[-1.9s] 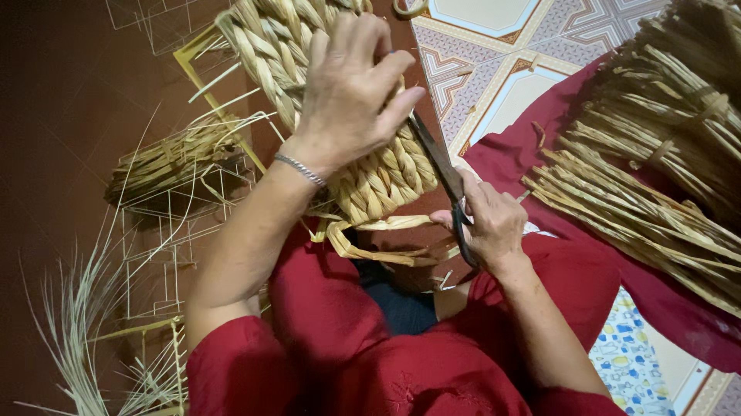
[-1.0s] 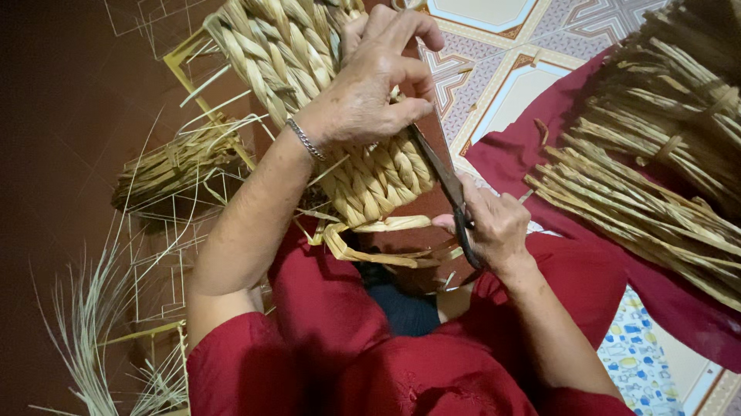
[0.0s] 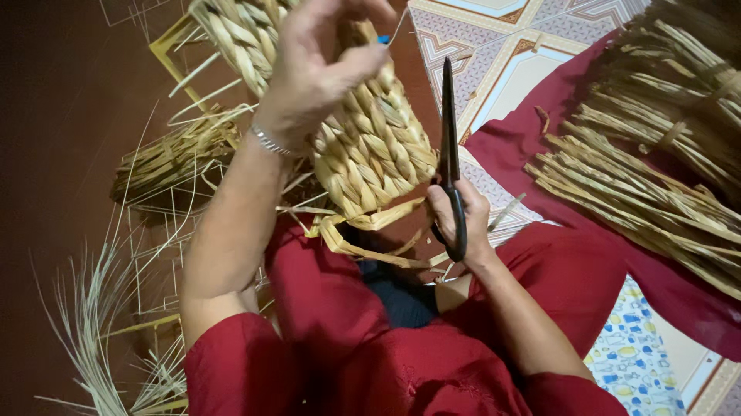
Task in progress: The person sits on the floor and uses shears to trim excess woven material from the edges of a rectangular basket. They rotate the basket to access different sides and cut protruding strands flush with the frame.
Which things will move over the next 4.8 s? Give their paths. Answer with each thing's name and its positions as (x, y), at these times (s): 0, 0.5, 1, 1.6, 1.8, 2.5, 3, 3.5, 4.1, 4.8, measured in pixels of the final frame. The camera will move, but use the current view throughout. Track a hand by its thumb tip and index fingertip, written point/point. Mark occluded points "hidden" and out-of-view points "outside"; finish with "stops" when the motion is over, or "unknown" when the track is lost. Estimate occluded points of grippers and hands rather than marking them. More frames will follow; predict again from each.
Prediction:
rectangular woven basket: (324, 98) (327, 101) (310, 102) (303, 100) (302, 100) (305, 98) (303, 96) (309, 92) (289, 100) (311, 92)
large black shears: (449, 162) (459, 159) (453, 173) (364, 126) (365, 125) (367, 119) (377, 115) (390, 105) (350, 101) (401, 92)
left hand: (374, 45)/(377, 29) (259, 129)/(231, 112) (277, 78)/(266, 58) (287, 98)/(203, 47) (290, 97)/(195, 50) (294, 97)/(216, 53) (288, 94)/(219, 54) (290, 76)/(273, 62) (249, 71)/(231, 70) (212, 69)/(213, 62)
right hand: (434, 189)/(437, 179) (442, 183)/(444, 184) (424, 188)/(453, 138) (363, 163)/(365, 102) (362, 159)/(366, 97) (359, 154)/(365, 90) (368, 148)/(372, 82) (383, 147)/(394, 79) (358, 137)/(345, 76) (388, 133)/(396, 68)

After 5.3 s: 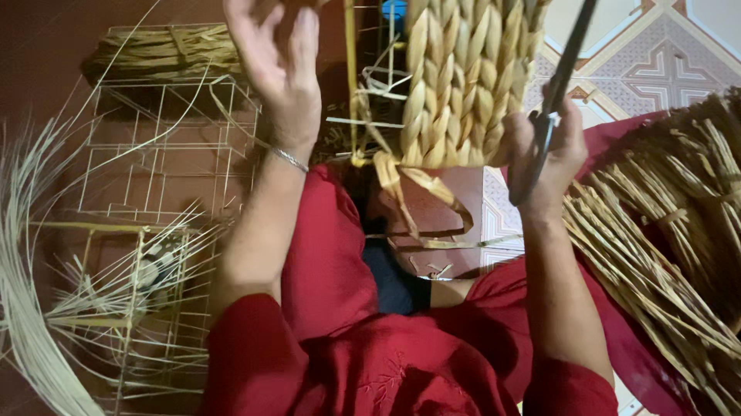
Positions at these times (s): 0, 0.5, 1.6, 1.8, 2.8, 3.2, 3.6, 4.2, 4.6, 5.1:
rectangular woven basket: (449, 58) (452, 71) (427, 141) (432, 151) (449, 167) (448, 172) (462, 182) (468, 180) stops
large black shears: (552, 102) (541, 135) (507, 231) (516, 234) (614, 247) (542, 177) (525, 188) (540, 182) (537, 172) (538, 172)
left hand: (309, 23)/outside (343, 76)/(369, 87) (400, 222)/(389, 223) (405, 233)/(400, 232) (379, 145)/(347, 117) (376, 173)/(373, 132) (376, 205)/(385, 154) (382, 209)/(392, 158) stops
right hand: (515, 115)/(547, 89) (502, 152)/(533, 129) (495, 228)/(495, 226) (517, 232)/(505, 227) (593, 237)/(606, 224) (559, 189)/(527, 200) (537, 193)/(506, 212) (551, 189)/(523, 203) (548, 174)/(526, 199) (535, 182)/(518, 208)

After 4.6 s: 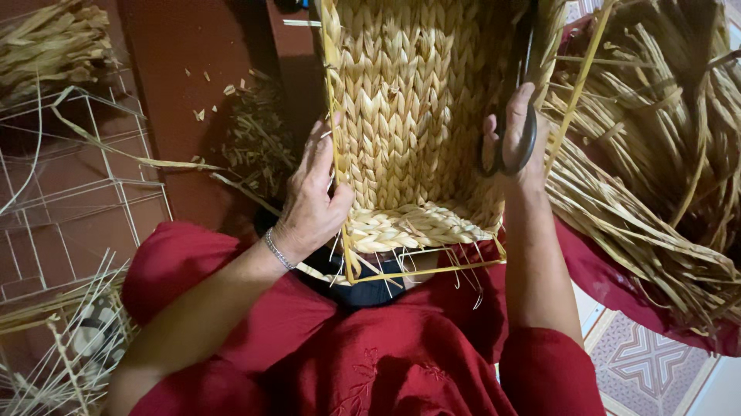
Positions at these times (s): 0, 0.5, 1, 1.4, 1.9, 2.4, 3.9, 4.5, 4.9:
rectangular woven basket: (434, 116) (439, 118) (440, 121) (450, 129) (450, 118) (426, 102) (408, 123) (408, 117) (416, 123)
large black shears: (519, 81) (519, 82) (465, 119) (389, 103) (370, 105) (376, 57) (331, 46) (406, 149) (386, 167)
left hand: (337, 181)/(333, 116) (339, 182)/(334, 114) (334, 176)/(327, 109) (334, 176)/(321, 104) (336, 180)/(324, 106) (328, 139)/(311, 73) (243, 3)/outside (233, 37)/(247, 47) (285, 127)/(289, 144)
right hand: (533, 82)/(507, 118) (517, 96)/(499, 131) (467, 141)/(459, 140) (392, 125)/(383, 134) (358, 120)/(364, 91) (356, 72)/(369, 35) (365, 76)/(325, 37) (410, 174)/(398, 136) (402, 197)/(389, 158)

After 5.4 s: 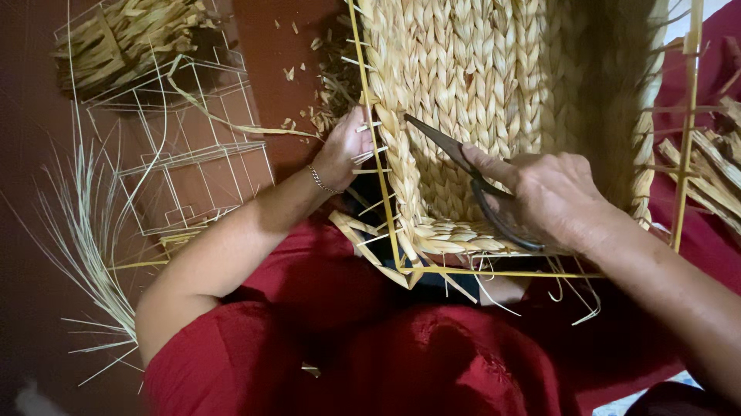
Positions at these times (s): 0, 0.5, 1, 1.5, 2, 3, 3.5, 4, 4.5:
rectangular woven basket: (512, 106) (516, 110) (502, 105) (494, 125) (494, 127) (491, 133) (509, 126) (525, 126) (519, 125)
large black shears: (468, 158) (457, 149) (541, 157) (591, 232) (604, 236) (647, 226) (595, 237) (537, 235) (555, 223)
left hand: (364, 101)/(390, 114) (376, 113)/(386, 122) (323, 58)/(325, 55) (460, 200)/(462, 194) (479, 202)/(475, 202) (460, 192)/(471, 177) (470, 202)/(471, 191) (480, 199)/(486, 191) (458, 204)/(472, 188)
right hand: (488, 195)/(474, 150) (507, 163)/(450, 139) (554, 218)/(556, 149) (598, 279)/(594, 213) (610, 290)/(589, 220) (608, 280)/(588, 227) (604, 293)/(595, 212) (545, 270)/(549, 237) (569, 272)/(588, 228)

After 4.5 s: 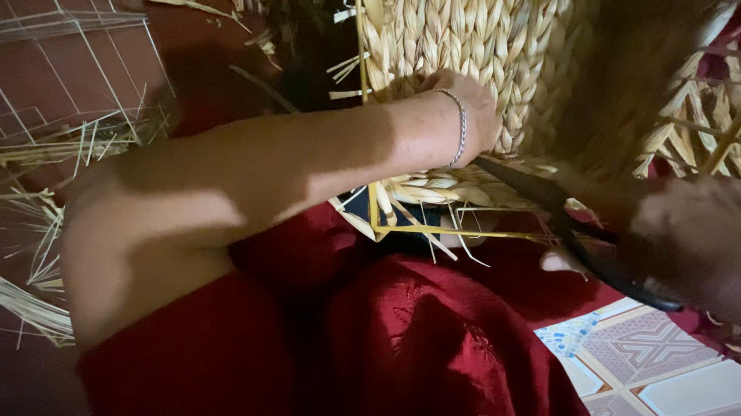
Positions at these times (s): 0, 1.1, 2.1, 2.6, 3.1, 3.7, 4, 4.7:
rectangular woven basket: (521, 79) (505, 59) outside outside outside outside outside outside
large black shears: (546, 196) (495, 201) outside (740, 142) (737, 103) outside (717, 81) outside
left hand: (438, 158)/(454, 141) (446, 142)/(451, 133) (697, 109)/outside (692, 38)/outside outside outside outside outside
right hand: (555, 249)/(574, 206) (537, 250)/(541, 213) outside/(733, 161) (737, 145)/(699, 132) (703, 119)/(665, 134) (703, 98)/(673, 112) (697, 89)/(668, 103) outside/(727, 143)

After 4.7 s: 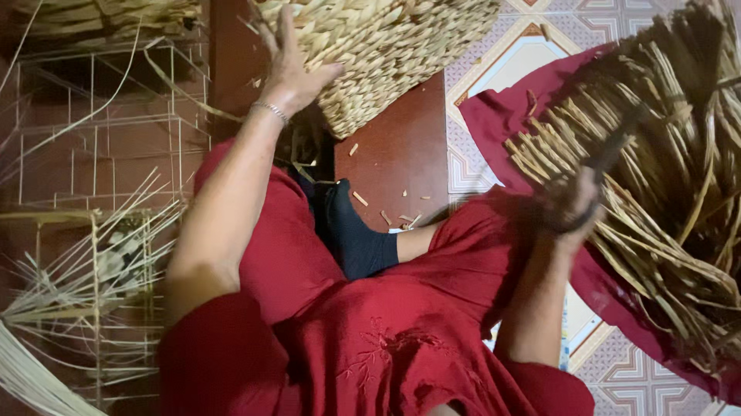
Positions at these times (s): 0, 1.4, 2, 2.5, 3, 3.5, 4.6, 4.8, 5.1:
rectangular woven basket: (376, 46) (411, 9) (406, 6) (424, 61) (404, 84) (363, 85) (317, 117) (308, 124) (299, 132)
large black shears: (596, 164) (503, 202) (494, 205) (573, 158) (555, 156) (449, 179) (435, 146) (417, 133) (414, 125)
left hand: (343, 72)/(278, 2) (326, 76)/outside (316, 93)/outside (310, 142)/(284, 77) (272, 111)/(251, 61) (234, 110)/(218, 86) (243, 192)/(205, 167) (240, 208)/(206, 190) (230, 228)/(204, 214)
right hand: (594, 171)/(582, 170) (492, 220)/(514, 206) (489, 231)/(509, 209) (559, 166)/(570, 157) (561, 167)/(546, 152) (425, 211)/(454, 169) (418, 167)/(437, 143) (398, 158)/(421, 130) (395, 152)/(419, 119)

